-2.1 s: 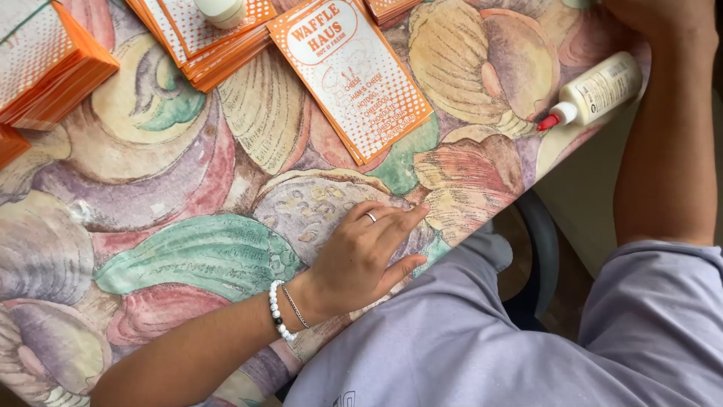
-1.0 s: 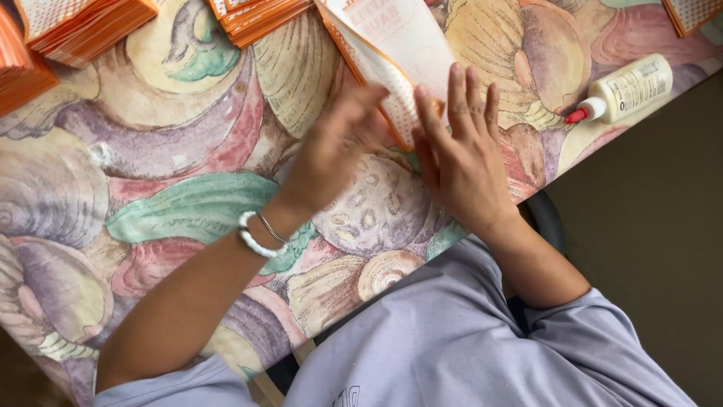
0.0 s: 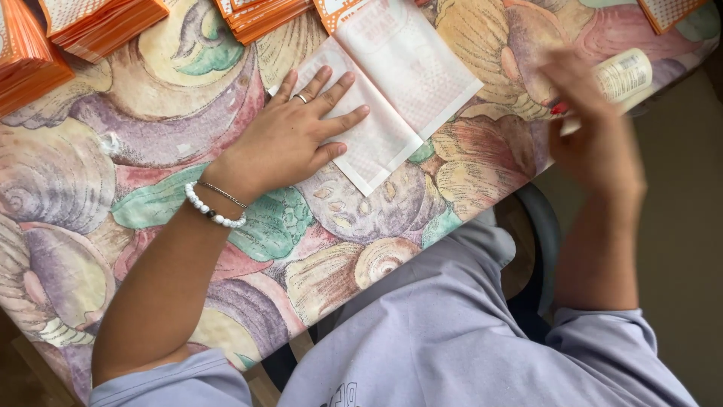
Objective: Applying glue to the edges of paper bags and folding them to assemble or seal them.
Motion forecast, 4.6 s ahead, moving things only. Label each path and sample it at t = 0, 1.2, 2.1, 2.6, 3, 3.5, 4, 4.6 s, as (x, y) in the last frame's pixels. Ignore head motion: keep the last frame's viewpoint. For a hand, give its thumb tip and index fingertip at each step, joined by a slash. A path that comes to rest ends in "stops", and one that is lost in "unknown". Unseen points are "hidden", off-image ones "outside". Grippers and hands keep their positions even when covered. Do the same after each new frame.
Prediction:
white glue bottle with red nozzle: (617, 78) (591, 90) (493, 140) (466, 169) (484, 156) (491, 151) (489, 157) (468, 169)
orange and white Waffle Haus paper bag: (378, 96) (408, 89) (411, 93) (410, 95) (410, 96) (413, 96) (414, 99) (418, 100)
left hand: (347, 149)/(367, 110) (402, 134)/(428, 112) (395, 181)/(430, 133) stops
right hand: (556, 123)/(530, 74) (593, 95)/(633, 48) (458, 149)/(479, 124) (436, 167)/(454, 153) (455, 159)/(510, 153) (463, 150)/(517, 147) (459, 155)/(513, 154) (447, 163)/(500, 158)

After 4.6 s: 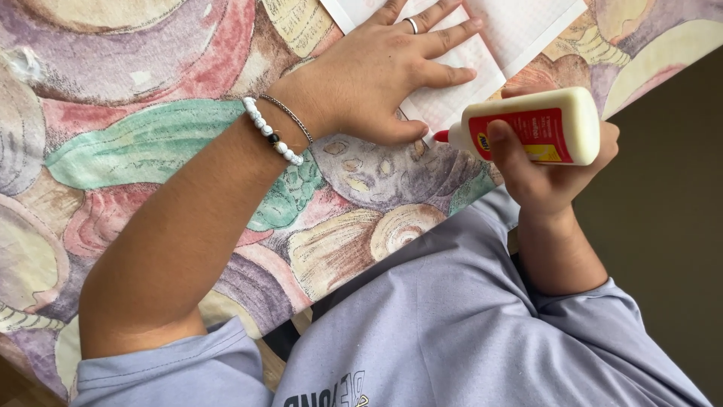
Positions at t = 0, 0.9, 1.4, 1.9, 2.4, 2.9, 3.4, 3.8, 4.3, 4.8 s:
white glue bottle with red nozzle: (525, 128) (563, 106) (599, 96) (604, 89) (661, 72) (687, 109) (552, 146) (576, 142) (595, 140) (622, 128)
orange and white Waffle Haus paper bag: (465, 29) (467, 28) (469, 30) (470, 29) (444, 46) (457, 42) (475, 50) (476, 57) stops
left hand: (422, 131)/(474, 77) (420, 133)/(474, 78) (419, 131)/(474, 78) (420, 130)/(475, 77) (433, 145)/(482, 87) (497, 108)/(518, 23) (452, 151)/(478, 104) stops
right hand: (501, 119)/(581, 117) (551, 92)/(618, 92) (581, 84)/(643, 91) (596, 71)/(649, 82) (679, 53)/(665, 42) (718, 96)/(695, 77) (516, 141)/(585, 125) (533, 130)/(618, 140) (551, 127)/(633, 139) (585, 111)/(665, 125)

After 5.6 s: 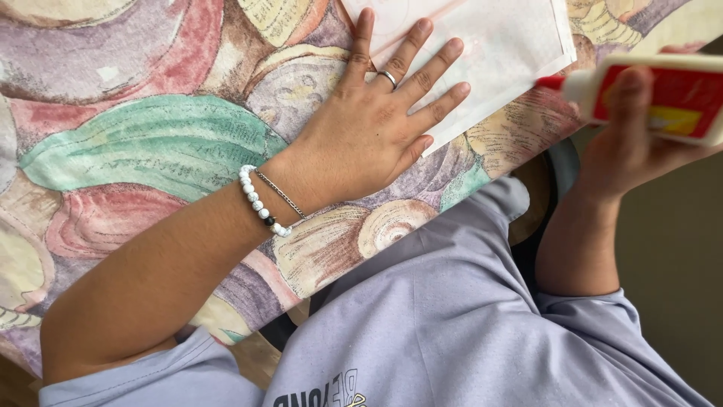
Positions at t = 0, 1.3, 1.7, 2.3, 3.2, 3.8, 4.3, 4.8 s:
white glue bottle with red nozzle: (653, 98) (675, 81) (693, 62) (702, 39) outside stops
orange and white Waffle Haus paper bag: (463, 36) (465, 31) (466, 33) (472, 67) (485, 60) (467, 163) (483, 42) (476, 89)
left hand: (433, 143)/(470, 87) (435, 141)/(470, 86) (433, 144)/(468, 88) (423, 154)/(431, 145) (289, 8)/(337, 20) (431, 120)/(442, 119) (405, 61)/(411, 39) (439, 41)/(442, 4)
right hand: (632, 77)/(714, 86) (678, 58)/outside (705, 39)/(690, 44) (697, 13)/outside (527, 57)/(565, 52) (507, 82)/outside outside (536, 49)/outside

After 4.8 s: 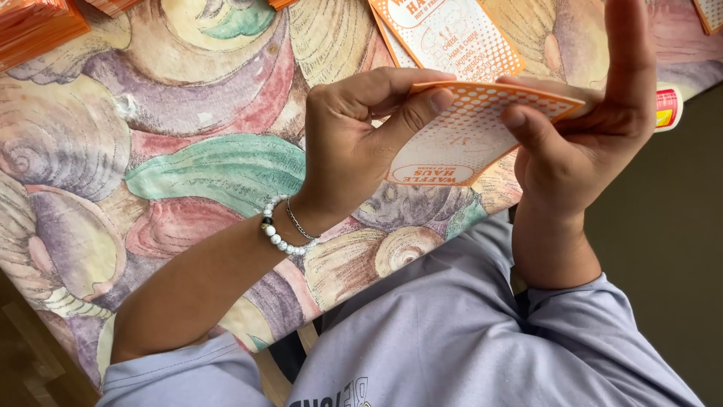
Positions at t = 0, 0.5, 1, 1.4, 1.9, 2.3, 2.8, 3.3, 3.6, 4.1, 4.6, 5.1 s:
orange and white Waffle Haus paper bag: (472, 130) (458, 137) (445, 71) (443, 118) (458, 109) (461, 113) (461, 109) (483, 129) (470, 135) (469, 127) (477, 121) (531, 134)
left hand: (447, 98)/(449, 78) (446, 110)/(446, 89) (355, 49)/(362, 31) (409, 61)/(404, 47) (405, 79)/(400, 62) (405, 80)/(401, 71) (402, 82)/(401, 74) (416, 138)/(425, 98) (431, 182)/(426, 123) (408, 188)/(408, 136) (407, 178)/(408, 136) (466, 231)/(466, 182)
right hand: (512, 108)/(623, 8) (459, 134)/(473, 78) (490, 119)/(531, 29) (495, 118)/(544, 19) (535, 78)/(590, 7) (537, 80)/(592, 7) (534, 79)/(589, 2) (499, 74)/(498, 34) (454, 121)/(439, 106) (480, 106)/(481, 84) (552, 99)/(559, 75) (543, 167)/(625, 108)

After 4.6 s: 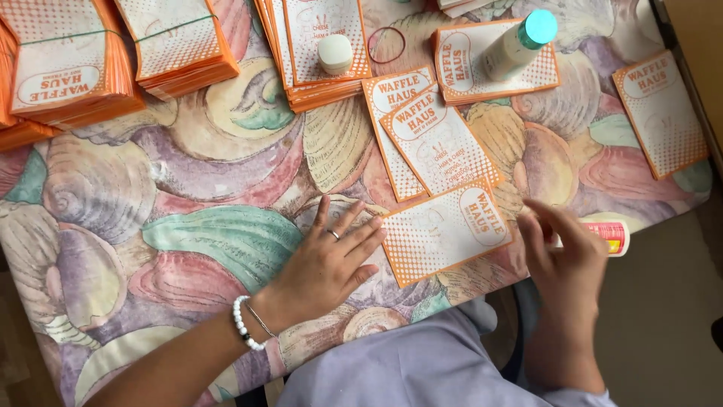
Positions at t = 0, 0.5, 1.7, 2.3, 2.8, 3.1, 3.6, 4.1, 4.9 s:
white glue bottle with red nozzle: (602, 236) (602, 236) (602, 236) (602, 236) (602, 236) (602, 236) (588, 232) (605, 227) (528, 268)
orange and white Waffle Haus paper bag: (445, 232) (489, 252) (657, 96) (659, 142) stops
orange and white Waffle Haus paper bag: (441, 145) (441, 145) (441, 145) (440, 147) (412, 154) (411, 163) (412, 171) (419, 184) (419, 186)
left hand: (380, 270)/(388, 231) (423, 327)/(430, 282) (418, 244)/(429, 199) (425, 237)/(428, 185) (375, 188)/(374, 170) (398, 212)/(422, 183) (395, 220)/(418, 196) (405, 242)/(430, 207) (392, 259)/(430, 223)
right hand: (515, 219)/(521, 201) (502, 275)/(571, 241) (631, 123)/(656, 101) (459, 197)/(504, 166) (403, 257)/(400, 224) (447, 237)/(465, 189) (609, 263)/(605, 210) (604, 237)/(623, 220) (502, 259)/(534, 246)

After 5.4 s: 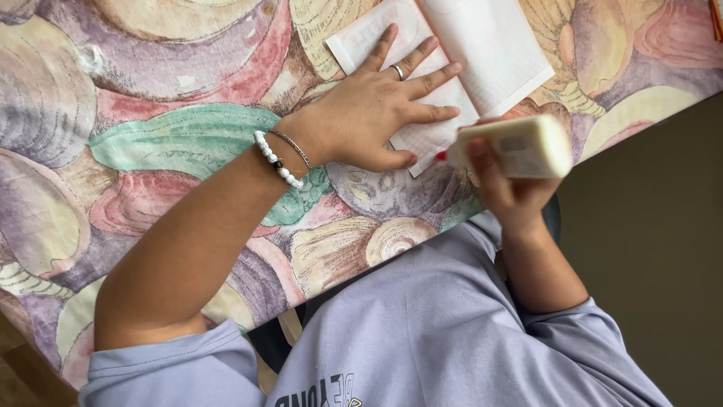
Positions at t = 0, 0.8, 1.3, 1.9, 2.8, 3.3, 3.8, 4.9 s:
white glue bottle with red nozzle: (511, 148) (493, 164) (528, 146) (560, 120) (672, 129) (501, 161) (491, 171) (588, 140)
orange and white Waffle Haus paper bag: (443, 68) (441, 66) (441, 66) (442, 65) (462, 62) (460, 54) (453, 59) (455, 59)
left hand: (414, 161)/(457, 113) (415, 159)/(457, 110) (412, 159)/(457, 111) (412, 157)/(459, 110) (504, 116)/(523, 51) (438, 161)/(463, 123) (429, 161)/(456, 119) (426, 159)/(456, 119)
right hand: (475, 139)/(483, 130) (463, 151)/(471, 141) (497, 132)/(523, 124) (530, 107)/(539, 108) (652, 119)/(663, 105) (460, 161)/(479, 143) (458, 159)/(473, 148) (553, 116)/(586, 120)

